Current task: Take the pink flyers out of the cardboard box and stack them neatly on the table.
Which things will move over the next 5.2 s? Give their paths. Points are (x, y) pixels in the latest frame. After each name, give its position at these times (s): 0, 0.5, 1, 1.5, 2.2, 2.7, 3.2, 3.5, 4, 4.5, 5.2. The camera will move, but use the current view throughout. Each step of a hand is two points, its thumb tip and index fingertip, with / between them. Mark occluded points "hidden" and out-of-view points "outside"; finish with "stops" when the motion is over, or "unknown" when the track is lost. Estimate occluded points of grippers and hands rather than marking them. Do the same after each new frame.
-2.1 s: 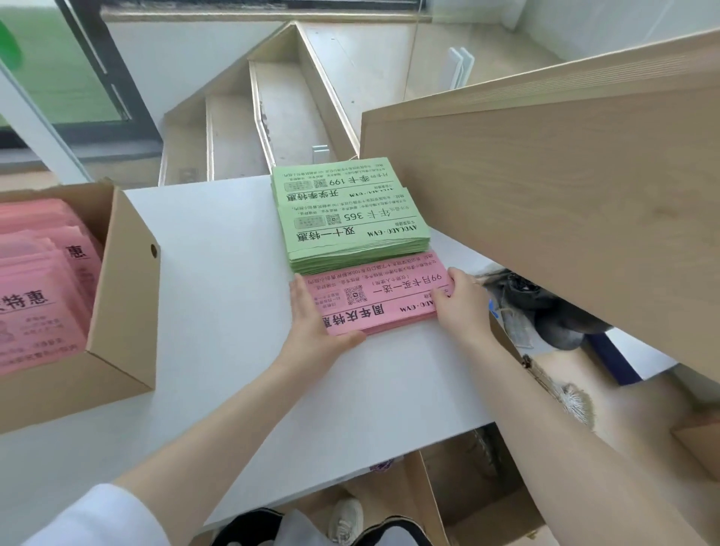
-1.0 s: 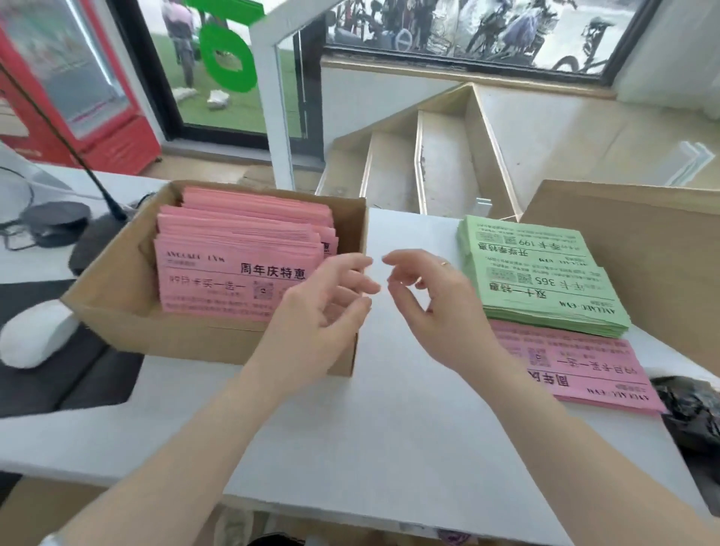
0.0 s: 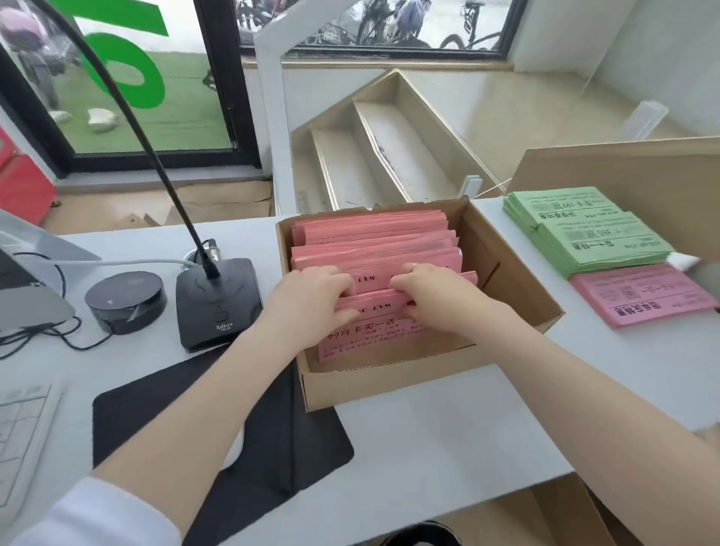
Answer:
stack of pink flyers: (377, 321) (404, 263) (431, 399) (451, 386) (494, 376) (589, 344) (652, 312) (636, 299) (621, 295) (625, 294) (646, 292)
left hand: (363, 305)/(354, 286) (409, 275)/(420, 259) (437, 448)/(442, 439) (436, 432)/(443, 415) (483, 392)/(511, 380) (637, 305)/(630, 295) (643, 327)/(636, 315) (623, 282)/(608, 277) (614, 285)/(609, 281) (619, 296)/(590, 270) (453, 267)/(471, 261)
right hand: (402, 301)/(394, 293) (490, 256)/(478, 231) (528, 425)/(529, 406) (558, 417)/(566, 397) (602, 375)/(636, 319) (670, 310)/(660, 296) outside (717, 300)/outside (696, 290)/(687, 276) (688, 292)/(685, 277) (506, 278)/(481, 273)

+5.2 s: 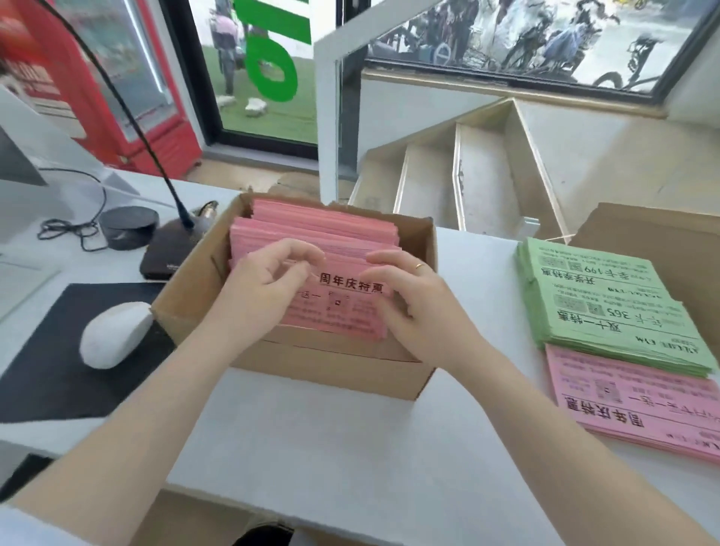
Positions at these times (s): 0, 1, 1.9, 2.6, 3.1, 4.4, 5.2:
stack of pink flyers: (321, 293) (306, 303) (291, 270) (302, 417) (315, 399) (453, 468) (641, 398)
left hand: (313, 264)/(330, 263) (230, 233)/(258, 249) (185, 250)/(156, 217) (205, 416)/(213, 391) (212, 400)/(213, 390) (424, 392)/(448, 377) (580, 357)/(582, 355)
right hand: (375, 295)/(355, 283) (310, 280)/(298, 262) (245, 255)/(276, 230) (351, 462)/(341, 443) (353, 446)/(357, 432) (472, 412)/(456, 394) outside

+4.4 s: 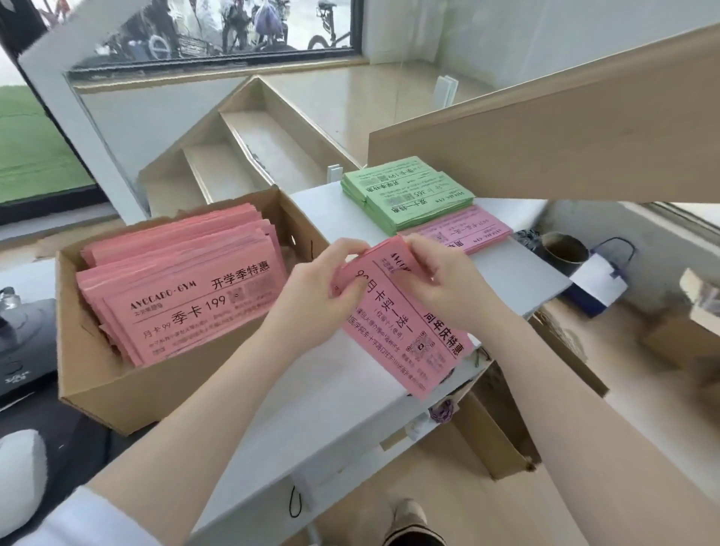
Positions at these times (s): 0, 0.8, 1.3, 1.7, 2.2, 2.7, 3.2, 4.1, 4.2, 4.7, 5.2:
stack of pink flyers: (403, 317) (460, 227) (450, 237) (452, 237) (459, 232) stops
stack of pink flyers: (197, 302) (197, 302) (197, 302) (197, 302) (197, 302) (197, 302) (206, 312) (190, 273) (199, 286) (271, 384) (276, 369)
left hand: (366, 273)/(374, 252) (420, 224)/(421, 222) (409, 227)/(391, 225) (435, 223)/(409, 223) (380, 204)/(390, 196) (121, 295)/(132, 271) (143, 297)/(142, 255) (95, 277)/(49, 248) (107, 305)/(59, 268) (193, 432)/(185, 414) (160, 435)/(166, 431)
right hand: (395, 268)/(382, 264) (501, 219)/(504, 207) (493, 220)/(494, 208) (492, 223)/(484, 214) (396, 214)/(382, 216) (204, 272)/(176, 253) (206, 277)/(181, 266) (201, 252)/(204, 232) (231, 261)/(231, 238) (310, 358)/(301, 347) (333, 341)/(315, 327)

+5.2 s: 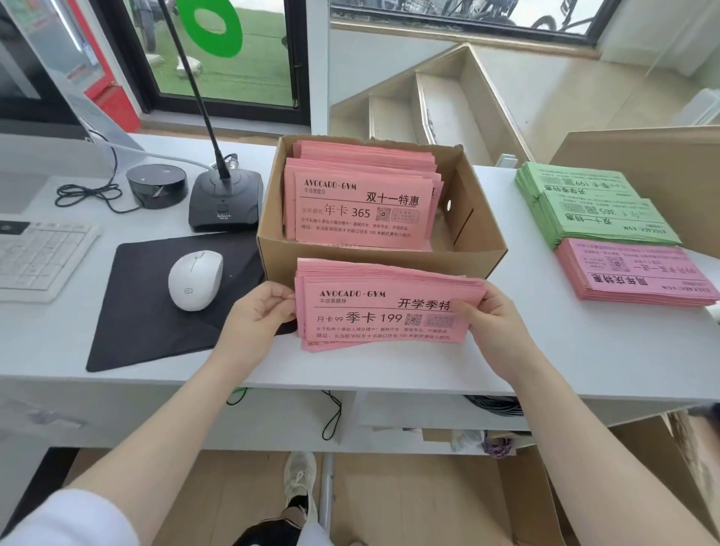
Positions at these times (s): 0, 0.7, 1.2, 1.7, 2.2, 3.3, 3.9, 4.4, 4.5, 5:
stack of pink flyers: (385, 306) (393, 306) (391, 310) (413, 301) (542, 318) (619, 274) (613, 269) (632, 270) stops
left hand: (294, 301)/(300, 301) (304, 253)/(324, 273) (350, 309)/(340, 284) (354, 287)/(366, 266) (536, 255)/(568, 239) (596, 226)/(574, 214) (598, 262)/(601, 238) (543, 199)/(540, 197) (489, 185)/(488, 182) (309, 163)/(321, 152)
right hand: (452, 306)/(444, 285) (457, 308)/(456, 292) (446, 315)/(452, 299) (470, 308)/(482, 291) (576, 264)/(571, 250) (695, 283)/(702, 271) (699, 277)/(694, 268) (554, 214)/(535, 207) (521, 199)/(499, 202) (364, 183)/(348, 164)

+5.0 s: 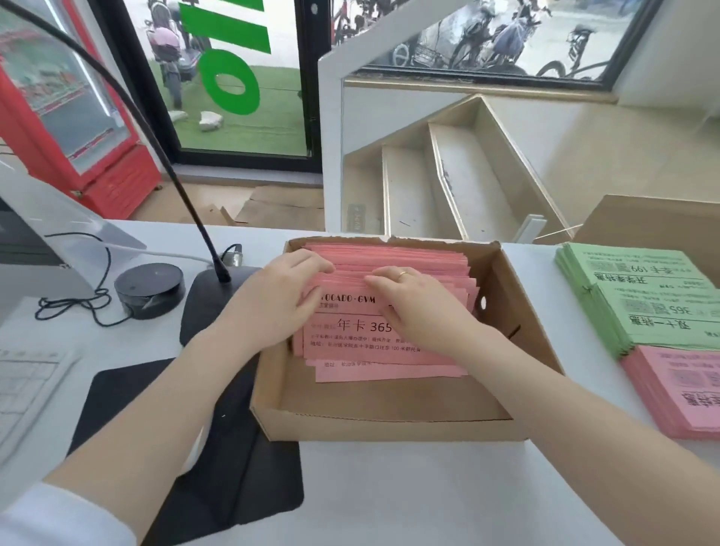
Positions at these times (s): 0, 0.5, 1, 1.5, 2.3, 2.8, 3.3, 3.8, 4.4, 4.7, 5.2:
stack of pink flyers: (371, 324) (369, 337) (384, 313) (419, 476) (421, 468) (422, 470) (490, 494) (715, 523) outside outside (686, 385)
left hand: (319, 284)/(332, 267) (327, 306)/(339, 281) (331, 297)/(322, 282) (344, 512)/(348, 502) (337, 513)/(341, 504) (337, 482)/(346, 452) (437, 502)/(471, 499) outside outside (711, 388)/(699, 370) (661, 359)/(620, 334)
right hand: (384, 298)/(364, 272) (366, 315)/(371, 301) (415, 302)/(412, 289) (467, 506)/(446, 465) (484, 543)/(488, 495) (516, 516)/(522, 496) outside/(615, 526) outside outside outside outside

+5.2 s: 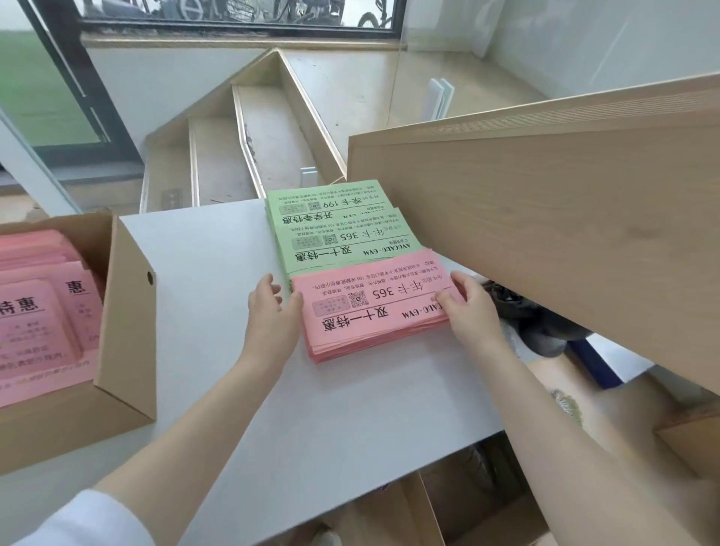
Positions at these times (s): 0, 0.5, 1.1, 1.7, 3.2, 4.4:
stack of pink flyers: (377, 302) (374, 301) (392, 293) stops
stack of pink flyers: (39, 335) (39, 335) (39, 335) (20, 342) outside (80, 480)
left hand: (297, 291)/(278, 275) (314, 305)/(315, 281) (50, 310)/(82, 296) outside unknown
right hand: (438, 291)/(446, 274) (445, 292)/(451, 270) (148, 296)/(127, 298) outside outside (63, 519)/(89, 445)

